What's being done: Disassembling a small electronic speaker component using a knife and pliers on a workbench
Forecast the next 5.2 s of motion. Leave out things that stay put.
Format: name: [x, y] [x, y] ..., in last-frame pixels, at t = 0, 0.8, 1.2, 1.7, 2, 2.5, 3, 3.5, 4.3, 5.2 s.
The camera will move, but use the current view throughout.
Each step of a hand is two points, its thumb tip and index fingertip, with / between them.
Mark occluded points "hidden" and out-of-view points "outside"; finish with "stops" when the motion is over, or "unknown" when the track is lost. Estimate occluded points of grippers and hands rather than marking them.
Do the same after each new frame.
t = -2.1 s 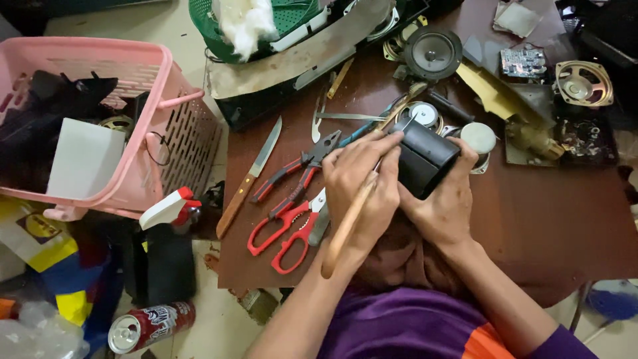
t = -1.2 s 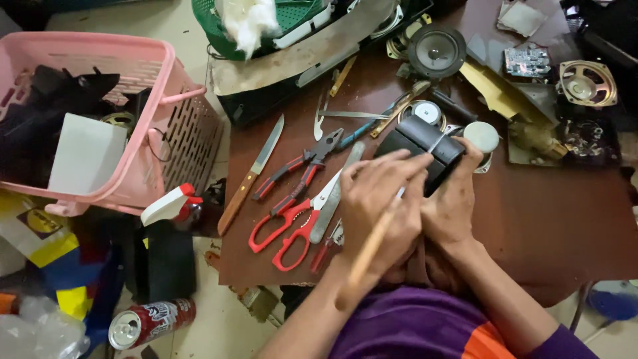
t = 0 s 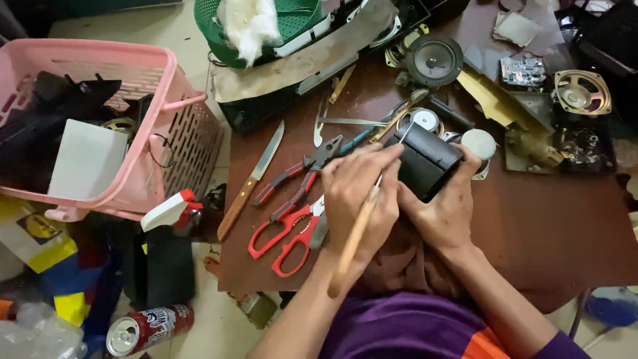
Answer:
wooden-handled knife: [368, 205] [399, 227] [402, 225] [401, 226] [399, 226] [390, 220] [419, 236] [370, 198] [383, 206] [372, 203]
left hand: [403, 167]/[412, 153] [433, 181]/[443, 172] [434, 184]/[445, 173] [428, 184]/[440, 172] [422, 185]/[435, 171] [417, 176]/[429, 163] [438, 208]/[461, 187] [400, 156]/[405, 141] [415, 167]/[422, 155] [404, 161]/[410, 150]
right hand: [396, 183]/[454, 141] [420, 175]/[452, 142] [424, 174]/[453, 140] [418, 174]/[453, 140] [411, 178]/[455, 140] [405, 179]/[452, 139] [424, 178]/[450, 144] [392, 181]/[454, 137] [402, 175]/[453, 141] [395, 184]/[453, 140]

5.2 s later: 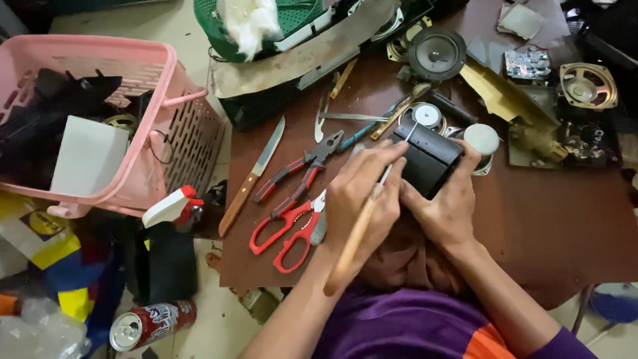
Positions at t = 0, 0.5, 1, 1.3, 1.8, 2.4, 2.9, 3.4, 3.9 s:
wooden-handled knife: [371, 202] [373, 203] [366, 200] [378, 213] [378, 214] [319, 171] [341, 195] [353, 195] [374, 211]
black cylindrical speaker housing: [425, 159] [424, 159] [424, 160] [423, 157] [423, 157] [413, 168] [415, 150] [423, 150] [418, 151]
left hand: [403, 160]/[409, 149] [403, 162]/[408, 148] [395, 156]/[402, 144] [409, 169]/[414, 155] [408, 170]/[414, 156] [355, 143]/[360, 131] [373, 165]/[376, 150] [389, 166]/[393, 152] [404, 165]/[402, 158]
right hand: [395, 183]/[454, 138] [394, 184]/[452, 138] [393, 184]/[454, 139] [396, 180]/[454, 137] [397, 181]/[452, 137] [419, 181]/[409, 144] [463, 148]/[465, 136] [398, 180]/[464, 130] [397, 181]/[456, 123]

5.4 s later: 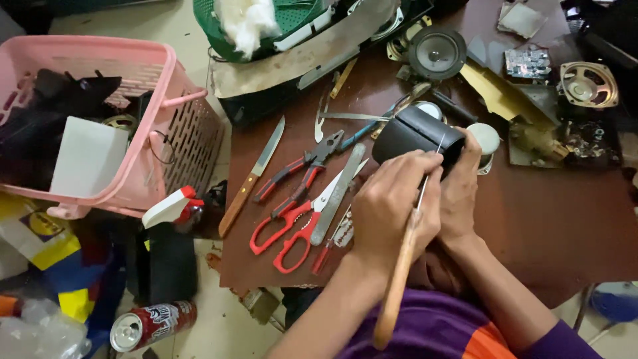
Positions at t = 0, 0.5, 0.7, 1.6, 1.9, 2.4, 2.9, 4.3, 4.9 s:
wooden-handled knife: [412, 227] [385, 207] [370, 204] [361, 204] [362, 202] [381, 219] [390, 231] [364, 199] [366, 202]
left hand: [440, 168]/[444, 163] [410, 150]/[414, 144] [393, 146]/[397, 140] [390, 153]/[392, 144] [391, 150]/[391, 143] [416, 163]/[416, 154] [424, 170]/[424, 161] [394, 144]/[394, 136] [393, 146]/[395, 135]
right hand: [422, 165]/[457, 131] [405, 171]/[458, 126] [400, 180]/[454, 133] [397, 179]/[455, 135] [397, 180]/[454, 135] [405, 167]/[452, 134] [411, 171]/[452, 135] [401, 174]/[453, 129] [400, 171]/[455, 127]

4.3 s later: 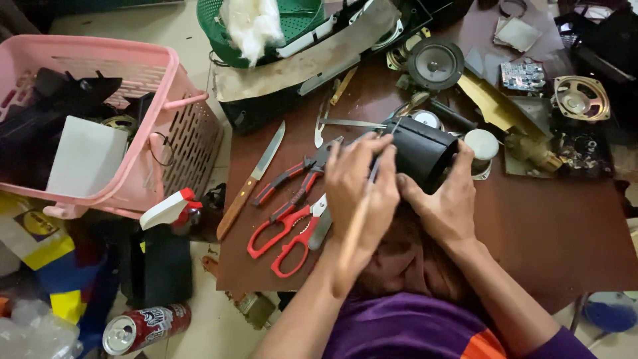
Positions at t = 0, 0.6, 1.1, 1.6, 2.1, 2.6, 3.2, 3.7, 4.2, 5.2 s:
wooden-handled knife: [364, 201] [366, 204] [389, 223] [371, 209] [401, 228] [356, 199] [359, 199] [368, 206] [396, 235] [390, 212]
left hand: [394, 149]/[394, 141] [393, 150]/[394, 140] [423, 167]/[424, 160] [399, 155]/[397, 143] [431, 171]/[431, 160] [386, 149]/[389, 142] [386, 152]/[387, 145] [399, 155]/[400, 146] [430, 176]/[430, 169] [416, 160]/[418, 151]
right hand: [400, 178]/[451, 136] [399, 175]/[452, 134] [415, 162]/[451, 131] [399, 174]/[449, 132] [421, 167]/[450, 136] [398, 171]/[447, 133] [394, 190]/[454, 126] [391, 192]/[451, 138] [409, 179]/[449, 137] [398, 185]/[451, 135]

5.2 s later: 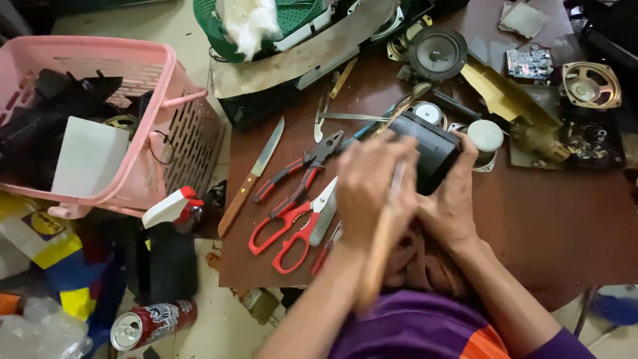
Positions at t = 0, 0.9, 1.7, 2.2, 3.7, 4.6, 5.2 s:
wooden-handled knife: [388, 209] [415, 233] [382, 206] [396, 216] [384, 211] [375, 211] [373, 208]
left hand: [414, 155]/[416, 146] [446, 183]/[450, 169] [411, 154]/[412, 144] [427, 161]/[429, 152] [410, 158]/[410, 151] [404, 158]/[405, 147] [399, 155]/[400, 143]
right hand: [397, 181]/[451, 128] [426, 165]/[452, 132] [397, 175]/[449, 129] [396, 177]/[447, 131] [398, 182]/[452, 129] [393, 181]/[453, 130] [394, 178]/[455, 130]

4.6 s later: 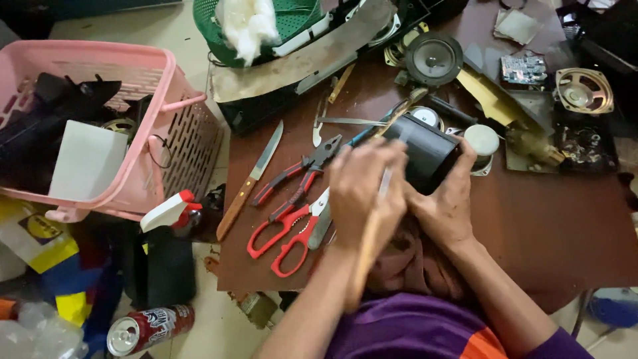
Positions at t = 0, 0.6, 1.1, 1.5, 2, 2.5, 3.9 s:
wooden-handled knife: [375, 213] [373, 210] [399, 235] [376, 208] [405, 238] [397, 234] [388, 214]
left hand: [403, 161]/[404, 150] [399, 158]/[400, 146] [426, 182]/[432, 174] [402, 156]/[404, 146] [433, 188]/[438, 174] [422, 179]/[428, 170] [426, 157]/[428, 149]
right hand: [392, 183]/[451, 133] [394, 181]/[453, 133] [399, 184]/[452, 135] [394, 180]/[454, 133] [409, 178]/[452, 138] [398, 183]/[452, 133] [401, 175]/[450, 134]

